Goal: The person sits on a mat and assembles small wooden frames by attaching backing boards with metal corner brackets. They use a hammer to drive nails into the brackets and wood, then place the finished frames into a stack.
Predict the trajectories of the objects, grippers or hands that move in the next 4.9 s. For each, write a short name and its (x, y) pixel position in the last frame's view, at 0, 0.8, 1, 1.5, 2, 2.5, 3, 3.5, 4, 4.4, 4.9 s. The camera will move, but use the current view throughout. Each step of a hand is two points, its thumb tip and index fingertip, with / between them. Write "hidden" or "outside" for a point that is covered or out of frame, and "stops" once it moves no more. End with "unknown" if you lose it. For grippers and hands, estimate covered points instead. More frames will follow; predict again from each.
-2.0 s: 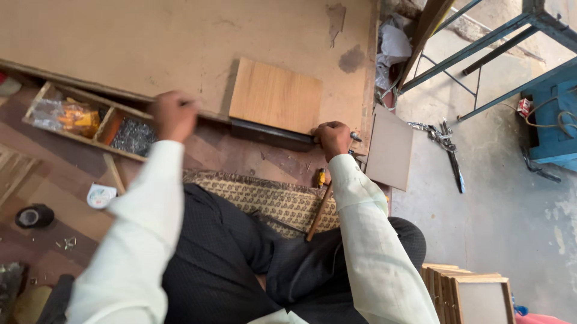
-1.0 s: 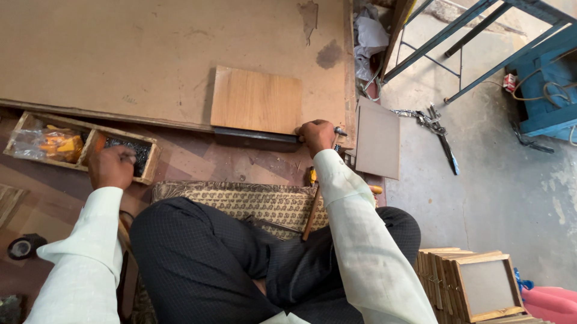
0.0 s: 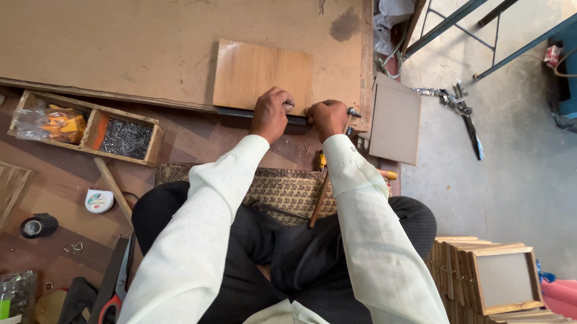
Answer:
small wooden frame with backing board: (262, 76) (263, 77) (264, 76) (264, 75) (265, 74) (266, 75) (265, 75) (265, 76) (286, 77) stops
small hammer with thin wooden handle: (325, 183) (332, 165) (330, 155) (313, 155) (313, 160) (324, 148) (318, 147) (317, 153) (297, 155) stops
left hand: (288, 106)/(289, 104) (290, 109)/(291, 109) (291, 109)/(292, 109) (291, 108)/(293, 109) (285, 104)/(285, 102) (284, 103)/(285, 104) (284, 103)/(284, 103) (264, 106)/(263, 101) (256, 114)/(251, 100) (137, 142)/(137, 129) (138, 144)/(140, 130)
right hand: (310, 110)/(311, 110) (327, 175)/(319, 174) (319, 187)/(317, 185) (312, 189)/(319, 177) (314, 190)/(317, 179) (319, 189)/(322, 177) (315, 190)/(319, 178) (314, 186)/(315, 177) (301, 181)/(307, 174) (297, 181)/(303, 172) (297, 182)/(302, 174)

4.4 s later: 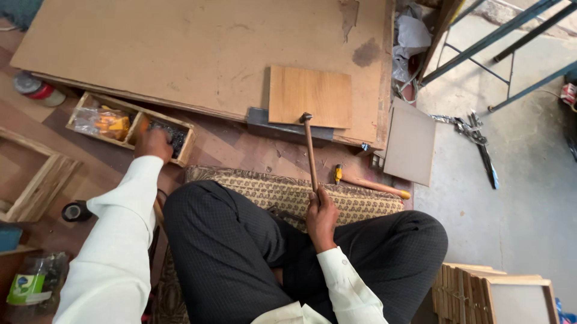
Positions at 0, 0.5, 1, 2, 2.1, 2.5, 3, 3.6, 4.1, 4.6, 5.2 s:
left hand: (171, 145)/(172, 134) (171, 147)/(174, 135) (170, 146)/(171, 142) (273, 118)/(277, 117) (278, 116)/(281, 109) (282, 118)/(285, 116) (286, 120)/(286, 118) (289, 121)/(289, 119) (290, 119)/(290, 118) (278, 116)/(284, 103) (278, 119)/(285, 106)

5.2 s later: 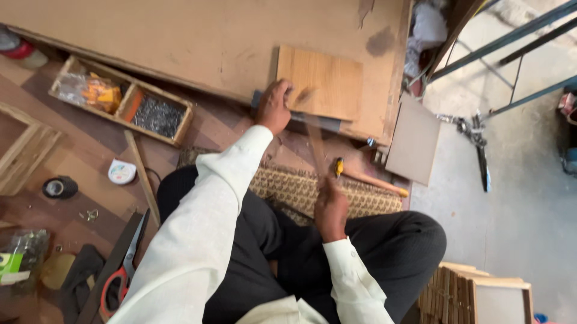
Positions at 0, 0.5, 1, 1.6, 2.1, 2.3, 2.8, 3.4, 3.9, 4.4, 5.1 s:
small wooden frame with backing board: (319, 83) (319, 82) (320, 82) (283, 88) (300, 76) (304, 70) stops
small hammer with thin wooden handle: (317, 151) (328, 146) (365, 155) (354, 178) (345, 175) (344, 174) (341, 176) (312, 183) (322, 182) (341, 175) (339, 176)
left hand: (282, 103)/(291, 90) (283, 98)/(292, 86) (281, 99)/(274, 86) (277, 104)/(251, 73) (285, 120)/(292, 108) (286, 108)/(297, 100) (178, 108)/(175, 100) (171, 116)/(175, 116) (169, 105)/(172, 102) (292, 102)/(294, 100) (295, 103)/(297, 103)
right hand: (323, 182)/(326, 176) (325, 184)/(328, 176) (362, 169)/(352, 168) (351, 199)/(340, 196) (342, 191)/(332, 187) (341, 189)/(331, 185) (338, 188)/(326, 185) (307, 201)/(304, 199) (316, 201)/(312, 197) (338, 185)/(328, 182) (332, 189)/(322, 187)

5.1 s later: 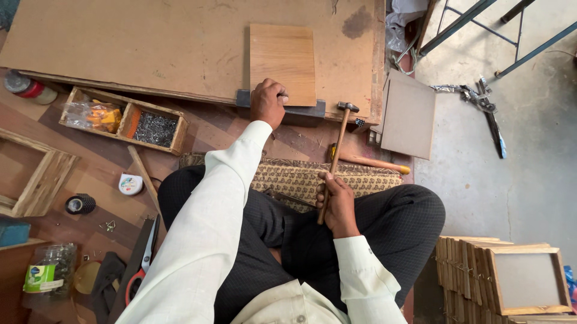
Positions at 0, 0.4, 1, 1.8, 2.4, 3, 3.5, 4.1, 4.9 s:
small wooden frame with backing board: (282, 65) (282, 65) (283, 64) (280, 63) (280, 63) (281, 64) (282, 60) (311, 91) (286, 106)
small hammer with thin wooden handle: (334, 161) (323, 143) (312, 146) (320, 132) (323, 131) (326, 141) (341, 145) (326, 159) (326, 159)
left hand: (282, 98)/(284, 97) (288, 99)/(287, 99) (291, 99)/(287, 98) (281, 92)/(281, 90) (282, 96)/(280, 96) (281, 97)/(281, 94) (266, 96)/(266, 84) (258, 122)/(269, 124) (217, 177)/(216, 168)
right hand: (329, 175)/(319, 174) (322, 176)/(325, 168) (320, 174)/(324, 167) (331, 167)/(337, 157) (328, 169)/(331, 161) (333, 171)/(336, 166) (338, 165)/(339, 159) (382, 139)/(360, 129) (326, 138)/(323, 128)

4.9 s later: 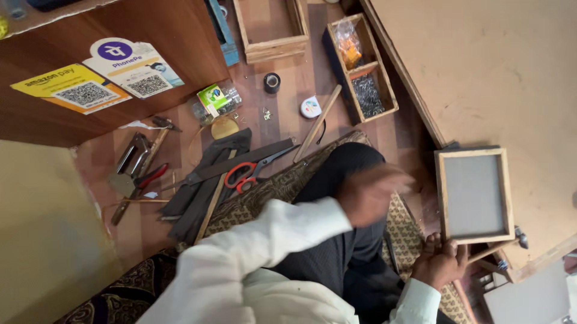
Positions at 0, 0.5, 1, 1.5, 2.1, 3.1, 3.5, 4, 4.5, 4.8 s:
small wooden frame with backing board: (474, 195) (473, 195) (473, 195) (473, 195) (471, 235) (458, 234) (456, 232) stops
left hand: (389, 187)/(400, 183) (263, 122)/(264, 113) (365, 175)/(373, 167) (403, 202)/(406, 196) (473, 221)/(507, 171) (477, 225)/(469, 186) (479, 222)/(471, 186) (480, 224)/(469, 194) (478, 212)/(473, 181) (477, 214)/(473, 181)
right hand: (455, 242)/(460, 232) (443, 259)/(442, 251) (407, 242)/(425, 236) (431, 240)/(430, 237) (478, 283)/(479, 274) (508, 256)/(511, 249) (515, 245)/(519, 241) (511, 245)/(509, 238) (518, 230)/(517, 222) (511, 231)/(510, 223)

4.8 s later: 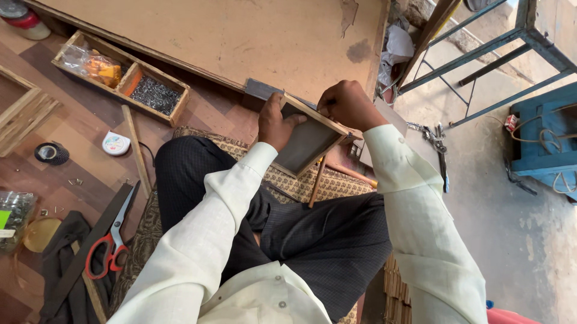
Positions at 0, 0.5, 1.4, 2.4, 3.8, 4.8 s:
small wooden frame with backing board: (305, 137) (303, 136) (303, 136) (295, 75) (290, 73) (290, 73)
small hammer with thin wooden handle: (322, 168) (322, 168) (322, 168) (322, 168) (329, 146) (329, 145)
left hand: (304, 116)/(283, 97) (300, 114)/(281, 95) (300, 116)/(283, 100) (268, 103)/(266, 79) (155, 112)/(163, 105) (154, 97)/(157, 93)
right hand: (325, 111)/(321, 106) (323, 104)/(316, 103) (323, 102)/(315, 106) (316, 113)/(317, 104) (317, 163)/(330, 161) (323, 158)/(331, 156)

